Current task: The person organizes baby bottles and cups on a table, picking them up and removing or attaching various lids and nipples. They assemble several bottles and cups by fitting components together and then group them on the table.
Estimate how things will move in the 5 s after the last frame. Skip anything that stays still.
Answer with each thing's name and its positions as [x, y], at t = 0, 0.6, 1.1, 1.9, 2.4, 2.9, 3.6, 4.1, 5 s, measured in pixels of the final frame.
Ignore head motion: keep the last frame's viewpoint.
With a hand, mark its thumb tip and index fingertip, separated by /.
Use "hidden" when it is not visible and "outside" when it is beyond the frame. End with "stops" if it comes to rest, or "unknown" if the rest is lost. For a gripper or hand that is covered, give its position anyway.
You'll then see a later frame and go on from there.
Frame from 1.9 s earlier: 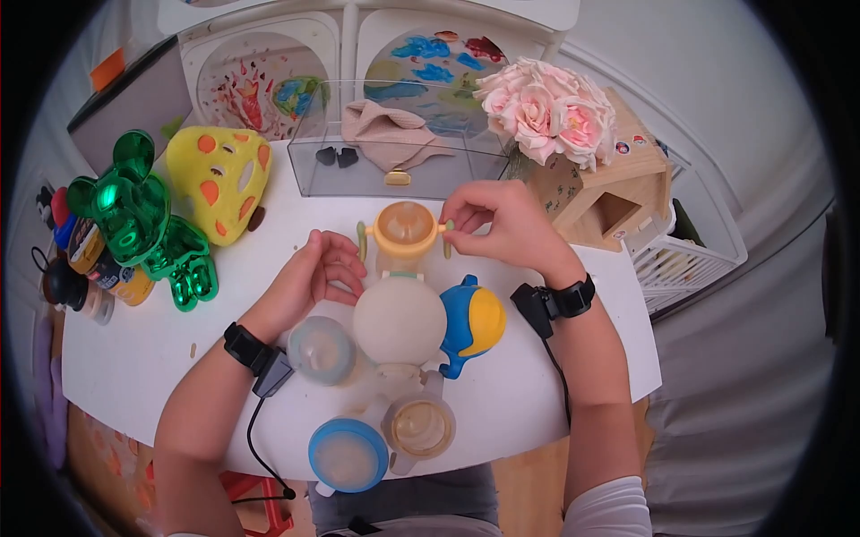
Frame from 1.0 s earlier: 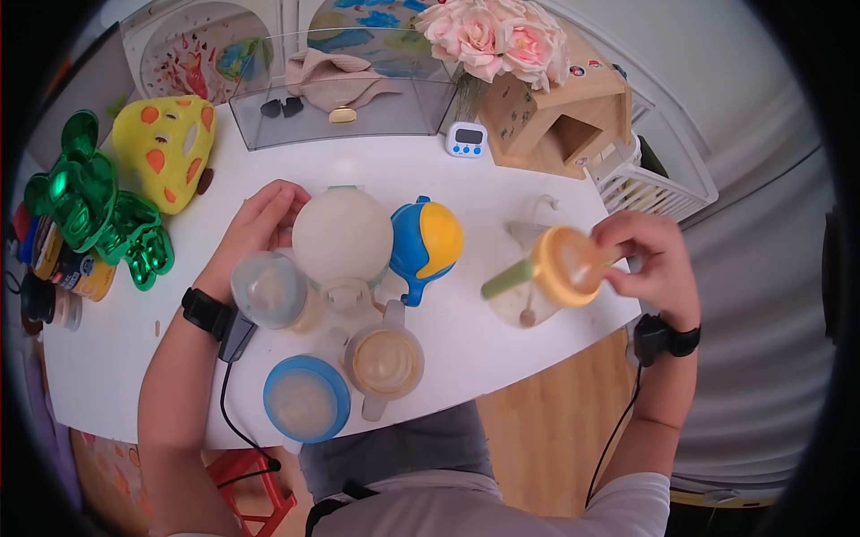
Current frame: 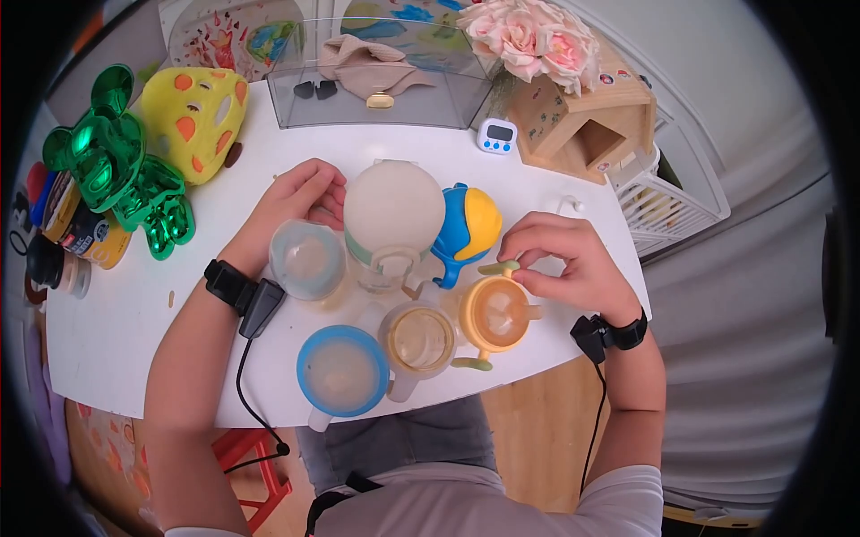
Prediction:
clear baby bottle with grey handles: [418, 338] [418, 338] [418, 338] [418, 338] [428, 359] [372, 527] [267, 117] [389, 146] [398, 151]
grey nipple lid with weighted straw: [550, 228] [550, 228] [550, 228] [572, 252] [589, 262] [611, 226] [627, 112] [541, 26] [452, 30]
left hand: [328, 166]/[344, 185] [324, 166]/[342, 179] [76, 284]/[93, 255] [399, 413]/[382, 391] [406, 409]/[396, 411] outside/[305, 530] [223, 142]/[224, 149] [345, 155]/[341, 157] [356, 177]/[351, 160]
right hand: [520, 277]/[507, 260] [564, 299]/[562, 286] [585, 254]/[599, 228] [562, 253]/[584, 225] [576, 276]/[603, 232] [601, 241]/[624, 194] [609, 130]/[632, 82] [532, 52]/[556, 2] [449, 60]/outside

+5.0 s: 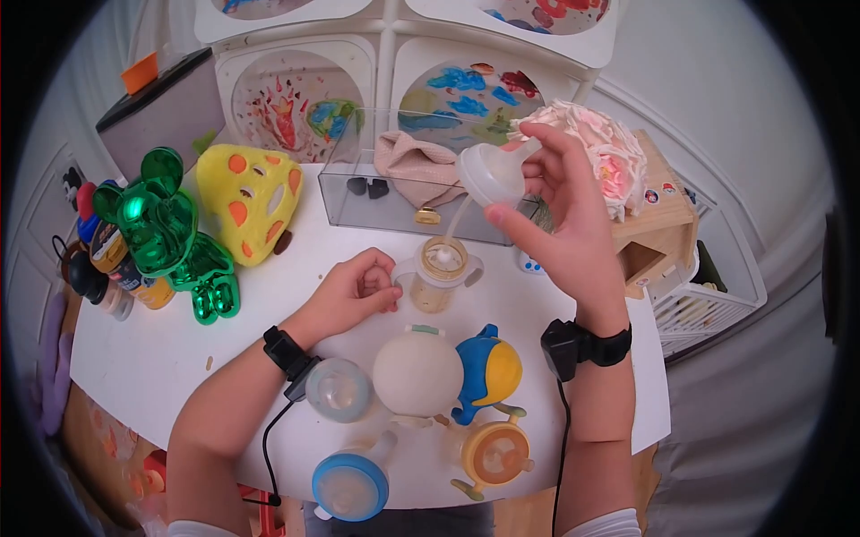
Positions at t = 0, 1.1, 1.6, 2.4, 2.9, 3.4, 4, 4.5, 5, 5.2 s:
clear baby bottle with grey handles: [438, 275] [431, 278] [431, 283] [431, 287] [431, 288] [432, 290] [432, 292] [429, 299] stops
grey nipple lid with weighted straw: [493, 173] [453, 222] [449, 227] [445, 239] [444, 251] [444, 253] [445, 256] [439, 266] [444, 274] [442, 275]
right hand: [487, 211]/[524, 129] [460, 262]/[478, 170] [458, 263]/[473, 174] [453, 270]/[459, 182] [456, 284]/[448, 202] [453, 275]/[448, 205] [466, 267]/[447, 217] [450, 290]/[443, 222] [469, 274]/[456, 202] [470, 286]/[439, 213]

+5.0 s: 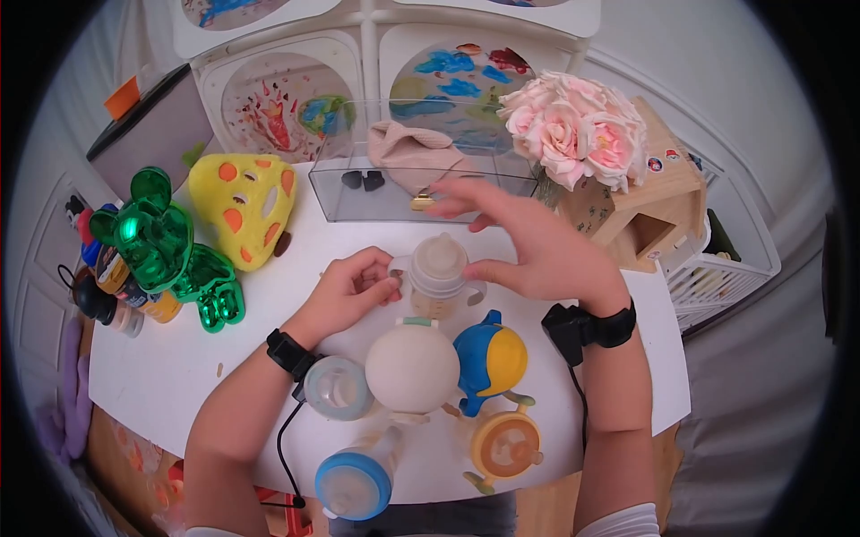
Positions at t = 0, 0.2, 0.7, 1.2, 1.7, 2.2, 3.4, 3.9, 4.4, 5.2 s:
clear baby bottle with grey handles: [435, 291] [434, 294] [430, 290] [421, 283] [400, 254] [399, 253] [388, 264] [382, 262] stops
grey nipple lid with weighted straw: [439, 262] [438, 263] [442, 256] [443, 251] [446, 224] [445, 221] [442, 227] [433, 233] [431, 232] [429, 238]
left hand: [394, 284]/[394, 278] [395, 286]/[394, 280] [397, 291]/[393, 284] [390, 281]/[391, 268] [392, 291]/[395, 244] [372, 267]/[387, 269] [347, 236]/[405, 296] [344, 237]/[394, 302] [344, 236]/[391, 308] [345, 235]/[394, 309]
right hand: [464, 260]/[443, 185] [467, 272]/[427, 199] [464, 276]/[435, 193] [455, 273]/[438, 185] [458, 247]/[448, 160] [445, 244]/[444, 175] [446, 257]/[436, 167] [453, 265]/[418, 169] [442, 262]/[421, 163] [441, 264]/[420, 178]

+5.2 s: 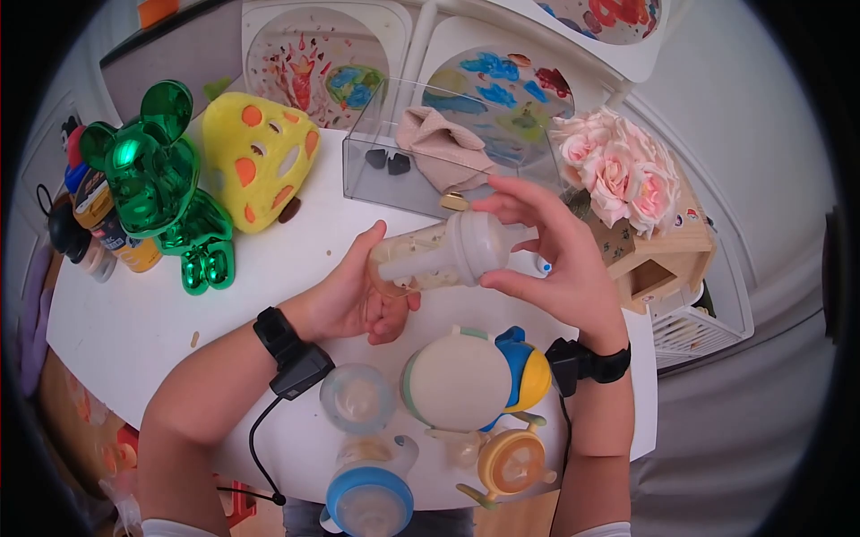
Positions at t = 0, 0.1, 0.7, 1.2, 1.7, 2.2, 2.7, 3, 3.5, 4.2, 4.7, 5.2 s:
clear baby bottle with grey handles: [417, 259] [422, 261] [432, 261] [433, 268] [436, 266] [438, 270] [439, 272] [439, 273] [440, 269] [434, 253] [446, 248] [592, 278]
grey nipple lid with weighted straw: [485, 244] [489, 252] [496, 244] [496, 260] [491, 246] [489, 246] [488, 246] [488, 246] [485, 242] [482, 221] [475, 193] [643, 235]
left hand: [374, 217]/[413, 308] [376, 220]/[419, 303] [388, 227]/[441, 272] [393, 232]/[436, 273] [403, 249]/[435, 270] [418, 283]/[436, 281] [423, 296]/[436, 282] [425, 298]/[437, 281] [417, 285]/[438, 278] [411, 279]/[434, 249] [428, 286]/[442, 257] [424, 276]/[444, 284]
right hand: [489, 273]/[492, 180] [485, 266]/[493, 183] [493, 281]/[506, 176] [491, 293]/[495, 197] [489, 278]/[491, 197] [485, 268]/[490, 199] [484, 266]/[494, 203] [485, 267]/[494, 210] [483, 256]/[490, 213] [484, 264]/[491, 201] [512, 247]/[517, 193] [655, 310]/[677, 253]

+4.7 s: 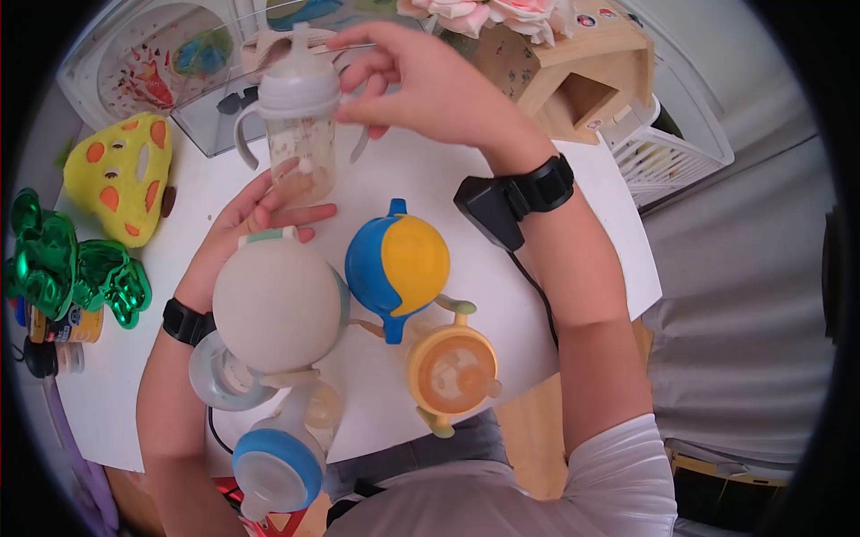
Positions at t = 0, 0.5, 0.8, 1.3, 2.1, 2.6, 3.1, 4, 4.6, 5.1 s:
clear baby bottle with grey handles: [301, 150] [473, 103] [637, 264] [454, 521] [382, 408] [373, 403] stops
grey nipple lid with weighted straw: [298, 81] [516, 25] [720, 226] outside [376, 420] [369, 418] stops
baby bottle with bright blue collar: [279, 466] [279, 466] [279, 466] [279, 466] [279, 466] [279, 466] [279, 466] [290, 483] stops
large bottle with white domed lid: [279, 305] [279, 305] [279, 305] [279, 305] [279, 305] [279, 305] [279, 305] [279, 305] [279, 305] [308, 303]
baby bottle with pale blue cap: [228, 372] [228, 372] [228, 372] [228, 372] [228, 372] [228, 372] [228, 372] [228, 372] [228, 372] [263, 382]
left hand: [261, 202]/[301, 162] [275, 192]/[313, 189] [271, 198]/[306, 193] [269, 209]/[303, 198] [270, 228]/[309, 203] [263, 237]/[321, 224] [277, 243]/[328, 223] [290, 240]/[331, 228] [294, 240]/[334, 229] [311, 261]/[349, 236]
right hand: [347, 111]/[335, 54] [567, 106]/[570, 24] [704, 293]/[746, 227] outside/[574, 534] [375, 463]/[410, 477] [366, 521]/[350, 523] [381, 514]/[345, 505] [411, 508]/[382, 507] [480, 377]/[506, 246] [444, 389]/[433, 245]

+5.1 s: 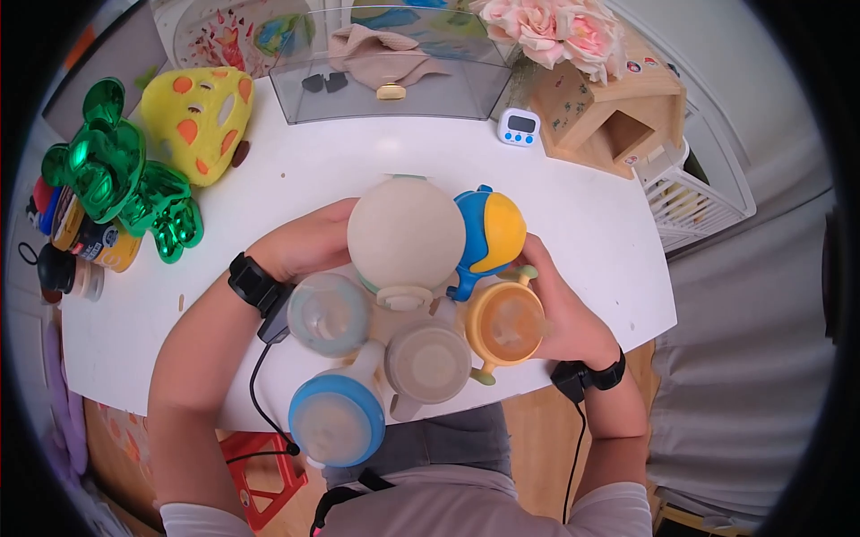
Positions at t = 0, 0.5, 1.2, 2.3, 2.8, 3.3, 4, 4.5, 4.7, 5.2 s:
orange sippy cup with green-tipped handles: [504, 324] [499, 327] [494, 331] [498, 317] [501, 297] [504, 302] [495, 299] stops
clear baby bottle with grey handles: [427, 358] [427, 358] [427, 358] [418, 355] [417, 330] stops
grey nipple lid with weighted straw: [429, 362] [429, 362] [429, 362] [420, 357] [419, 332] stops
baby bottle with bright blue collar: [336, 419] [336, 419] [336, 419] [324, 416] [318, 378] stops
large bottle with white domed lid: [406, 238] [408, 249] [403, 252] [409, 246] [409, 217] stops
blue and yellow sippy cup: [488, 234] [486, 235] [483, 213] stops
baby bottle with pale blue cap: [329, 314] [327, 321] [317, 325] [313, 306] [318, 275] stops
left hand: [391, 222]/[421, 213] [395, 229]/[424, 219] [386, 217]/[425, 220] [385, 231]/[423, 221] [384, 211]/[417, 212] [381, 209]/[411, 206] [373, 213]/[403, 204] [364, 192]/[411, 189] [368, 191]/[419, 192] [372, 203]/[413, 198]
right hand: [486, 362]/[498, 229] [483, 362]/[494, 229] [580, 474]/[559, 424] [455, 468]/[339, 430] [447, 462]/[331, 415] [540, 501]/[473, 503] [533, 337]/[523, 327] [526, 138]/[517, 153] [512, 156]/[498, 140] [493, 186]/[478, 146]

